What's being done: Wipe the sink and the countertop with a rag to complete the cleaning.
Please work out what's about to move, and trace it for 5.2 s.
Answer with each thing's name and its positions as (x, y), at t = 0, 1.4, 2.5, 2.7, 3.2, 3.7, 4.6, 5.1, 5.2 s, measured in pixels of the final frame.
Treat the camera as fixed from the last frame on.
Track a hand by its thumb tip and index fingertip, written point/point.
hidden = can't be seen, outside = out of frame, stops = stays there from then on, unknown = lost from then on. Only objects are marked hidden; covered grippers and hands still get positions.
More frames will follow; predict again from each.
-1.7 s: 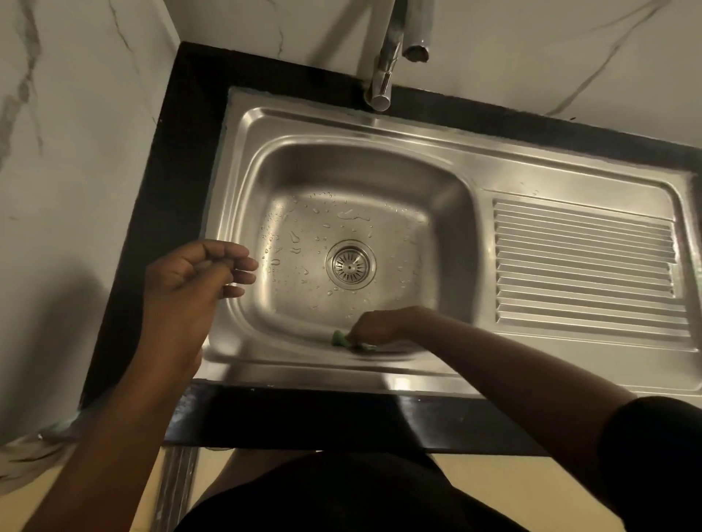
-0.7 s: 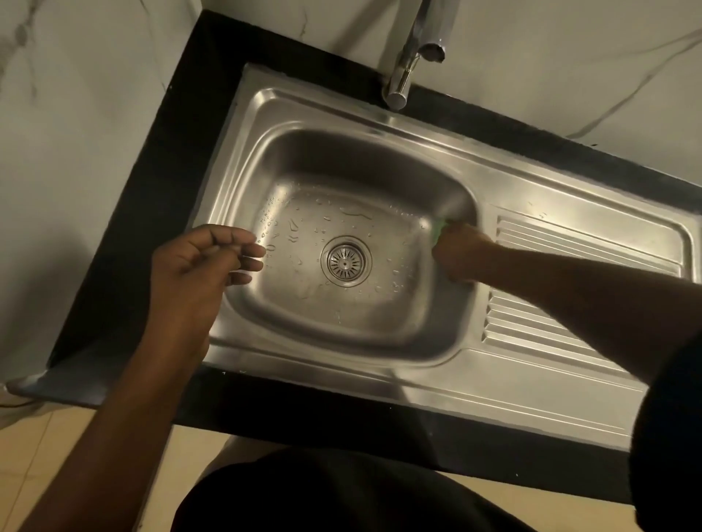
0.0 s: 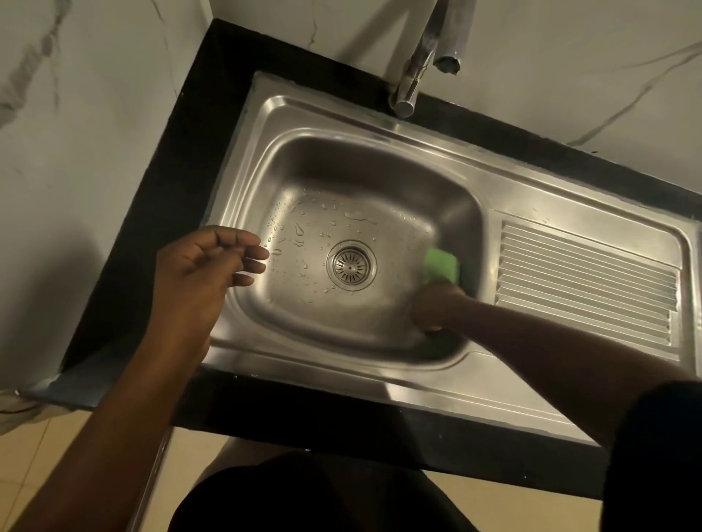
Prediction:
green cleaning rag: (441, 269) (319, 291) (301, 178) (291, 194) (275, 306) (405, 289) (404, 287) (369, 256) (421, 232)
left hand: (236, 256)/(256, 237) (250, 256)/(275, 243) (249, 278)/(277, 270) (248, 273)/(274, 264) (258, 275)/(284, 265) (256, 265)/(283, 253) (262, 264)/(291, 252) (256, 253)/(281, 243) (253, 255)/(277, 245)
right hand: (427, 321)/(429, 316) (331, 284)/(320, 285) (304, 194)/(303, 182) (297, 223)/(286, 205) (289, 320)/(277, 309) (416, 279)/(413, 276) (397, 307)/(399, 301) (368, 272)/(374, 266) (411, 258)/(415, 253)

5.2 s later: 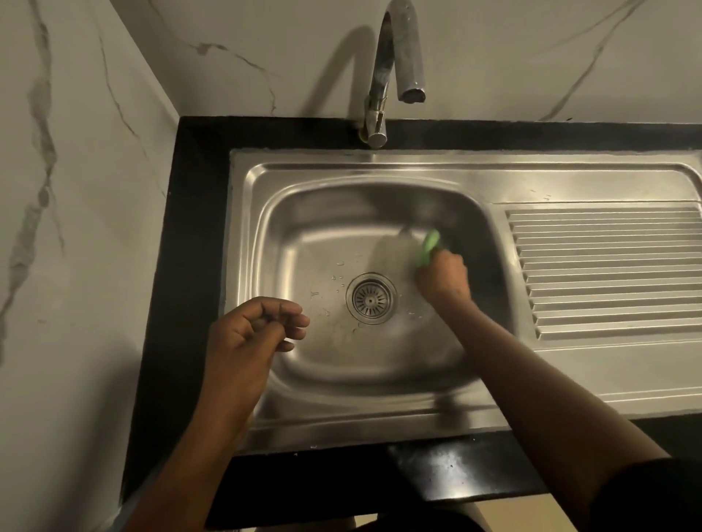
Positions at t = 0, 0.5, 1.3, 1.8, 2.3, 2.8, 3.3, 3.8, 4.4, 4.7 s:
green cleaning rag: (429, 247) (341, 250) (396, 272) (393, 309) (372, 294) (320, 292) (367, 373) (404, 324) (411, 326) (352, 371)
left hand: (279, 327)/(300, 311) (280, 339)/(301, 323) (274, 341)/(296, 321) (279, 333)/(301, 312) (280, 333)/(303, 316) (261, 355)/(283, 332) (264, 345)/(288, 328) (260, 346)/(284, 329) (256, 341)/(279, 327) (264, 344)/(286, 326)
right hand: (428, 276)/(430, 268) (360, 274)/(344, 253) (423, 285)/(399, 280) (398, 321)/(401, 304) (378, 303)/(377, 292) (344, 306)/(325, 292) (397, 373)/(370, 368) (424, 326)/(407, 321) (412, 333)/(420, 310) (334, 352)/(336, 344)

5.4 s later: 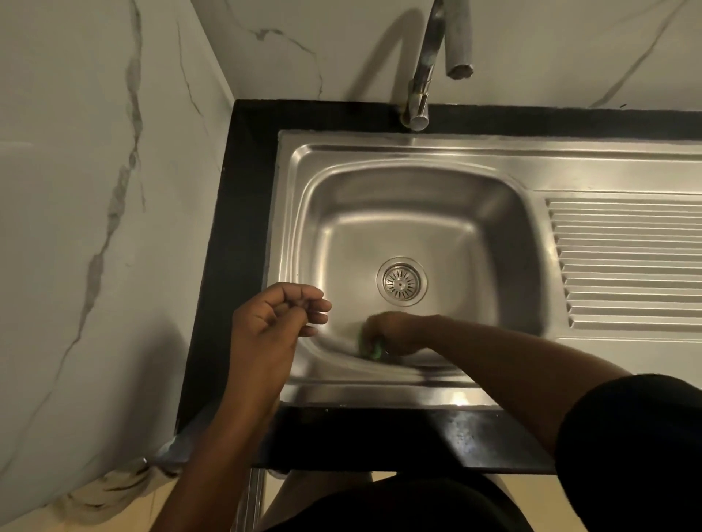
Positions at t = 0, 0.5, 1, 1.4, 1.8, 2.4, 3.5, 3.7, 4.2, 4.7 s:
green cleaning rag: (373, 346) (444, 306) (393, 346) (479, 311) (627, 376) outside outside outside outside outside
left hand: (298, 315)/(321, 297) (292, 317)/(315, 300) (331, 315)/(360, 302) (452, 330)/(453, 304) outside/(580, 332) outside/(680, 324) outside outside outside outside
right hand: (394, 347)/(374, 349) (453, 317)/(453, 300) (394, 340)/(383, 335) (514, 308)/(485, 284) (674, 377)/(642, 344) outside outside outside outside outside

